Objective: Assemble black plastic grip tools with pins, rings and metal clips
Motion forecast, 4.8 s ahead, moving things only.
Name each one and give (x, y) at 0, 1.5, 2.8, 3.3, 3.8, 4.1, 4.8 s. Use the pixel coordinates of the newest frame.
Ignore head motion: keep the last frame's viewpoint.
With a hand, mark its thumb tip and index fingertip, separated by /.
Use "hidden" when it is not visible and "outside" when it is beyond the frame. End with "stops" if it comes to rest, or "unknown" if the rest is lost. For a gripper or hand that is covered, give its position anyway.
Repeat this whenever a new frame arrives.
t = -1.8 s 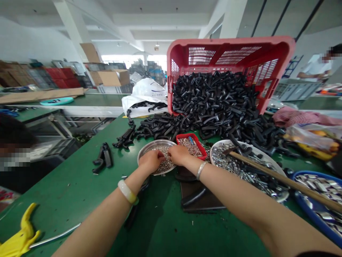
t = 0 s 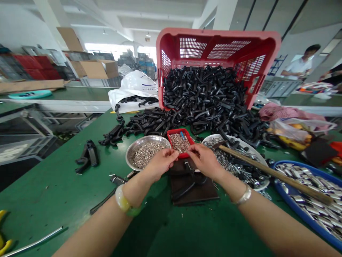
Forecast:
left hand: (181, 153)/(178, 158) (193, 156)/(189, 165) (182, 165)/(184, 165) (179, 167)/(180, 167) (193, 169)/(196, 161) (193, 172)/(198, 160) (192, 174)/(202, 163)
right hand: (190, 153)/(189, 154) (194, 165)/(192, 163) (196, 174)/(194, 175) (200, 179)/(192, 178) (204, 183)/(194, 177) (206, 185)/(196, 178) (207, 185)/(196, 178)

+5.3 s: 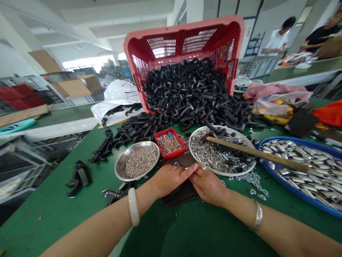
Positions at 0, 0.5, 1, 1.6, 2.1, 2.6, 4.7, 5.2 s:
black hand gripper: (182, 181) (181, 183) (181, 183) (184, 182) (182, 177) (180, 176) hidden (113, 220)
wooden-handled hammer: (251, 151) (251, 151) (251, 151) (241, 148) (239, 163) (227, 172) (241, 144) (242, 138)
left hand: (182, 175)/(194, 164) (180, 172)/(188, 158) (176, 175)/(186, 164) (182, 183)/(186, 175) (180, 189)/(183, 171) (178, 188)/(181, 170) unknown
right hand: (194, 180)/(185, 176) (194, 180)/(185, 176) (193, 180)/(185, 176) (250, 155)/(249, 151) (256, 184)/(245, 163) (261, 195)/(243, 173) (248, 149)/(245, 144) (251, 149)/(248, 149)

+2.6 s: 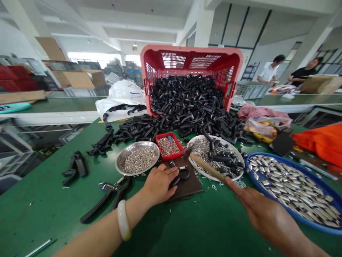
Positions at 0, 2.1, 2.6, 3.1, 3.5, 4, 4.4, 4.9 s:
black hand gripper: (178, 176) hidden (98, 199) stops
wooden-handled hammer: (219, 176) (232, 155) (234, 150) (236, 152) stops
silver metal spring: hidden hidden hidden hidden (260, 176) (265, 167) (228, 174) (204, 174)
small metal ring hook: hidden hidden hidden hidden (217, 188) (213, 187) (212, 178) (197, 176)
right hand: (245, 196)/(233, 177) (238, 160)/(236, 155) (240, 160)/(238, 160) (266, 180)/(257, 172) (265, 182)/(259, 180) (266, 171)/(262, 171) (230, 179)/(222, 172) (204, 178)/(199, 172)

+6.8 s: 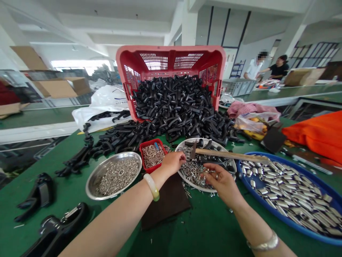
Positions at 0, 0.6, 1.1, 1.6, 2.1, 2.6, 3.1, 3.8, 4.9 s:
black plastic grip handle: hidden hidden hidden hidden (174, 135) (170, 136) (157, 206) (155, 214) (153, 201)
silver metal spring: (207, 173) (208, 169) (207, 170) (205, 171) (204, 170) (205, 170) (181, 178) (150, 194) hidden
left hand: (186, 161)/(186, 160) (185, 163)/(187, 162) (188, 165)/(190, 164) (149, 142)/(148, 142) (173, 139)/(170, 137) (172, 140)/(170, 137) (172, 190)/(171, 187) (166, 199)/(163, 198) (152, 181)/(157, 188)
right hand: (204, 173)/(204, 166) (208, 171)/(209, 165) (209, 170)/(210, 164) (206, 171)/(207, 165) (204, 170)/(204, 166) (205, 170)/(206, 166) (182, 183)/(183, 171) (152, 196)/(149, 193) (206, 173)/(205, 174)

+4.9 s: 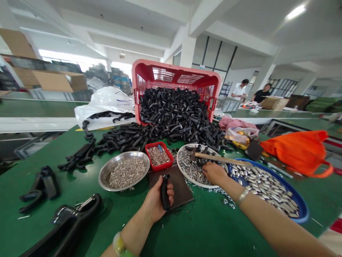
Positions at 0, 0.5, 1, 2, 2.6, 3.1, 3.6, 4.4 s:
black plastic grip handle: (165, 191) (165, 191) (165, 191) (162, 192) (162, 192) (162, 192) (160, 194) (147, 191)
black grip lever with metal rod: hidden hidden hidden hidden hidden (213, 172) (181, 175) (150, 186)
left hand: (163, 175)/(168, 180) (163, 174)/(168, 180) (163, 175)/(169, 181) (164, 174)/(167, 178) (164, 174)/(168, 178) (165, 174)/(168, 178) (163, 175)/(167, 181) (151, 185)/(156, 187)
right hand: (205, 172)/(204, 173) (206, 171)/(202, 170) (202, 167)/(200, 161) (174, 172)/(173, 170) (207, 160)/(206, 161) (215, 175)/(216, 173) (177, 176)/(177, 173) (154, 198)/(144, 192)

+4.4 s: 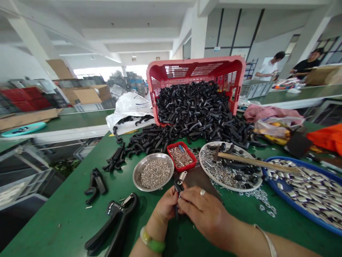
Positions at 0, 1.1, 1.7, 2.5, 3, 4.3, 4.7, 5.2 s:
black plastic grip handle: (176, 196) (185, 192) (180, 183) (190, 186) (190, 184) (190, 184) (196, 184) (191, 181)
black grip lever with metal rod: (180, 194) (195, 184) (188, 186) (196, 192) (197, 192) (197, 192) (197, 192) (197, 189)
silver metal spring: (183, 176) (185, 175) (182, 175) (202, 185) stops
left hand: (180, 191)/(184, 192) (189, 178)/(187, 184) (197, 185)/(189, 183) (198, 198)/(190, 177) (187, 159)/(186, 160) (193, 177)/(193, 178) (198, 177)/(197, 181) (199, 197)/(190, 177)
right hand: (185, 206)/(175, 200) (195, 175)/(198, 187) (194, 179)/(199, 200) (203, 185)/(204, 184) (214, 191)/(210, 190) (215, 192)/(210, 189) (224, 181)/(219, 176) (243, 163)/(243, 165)

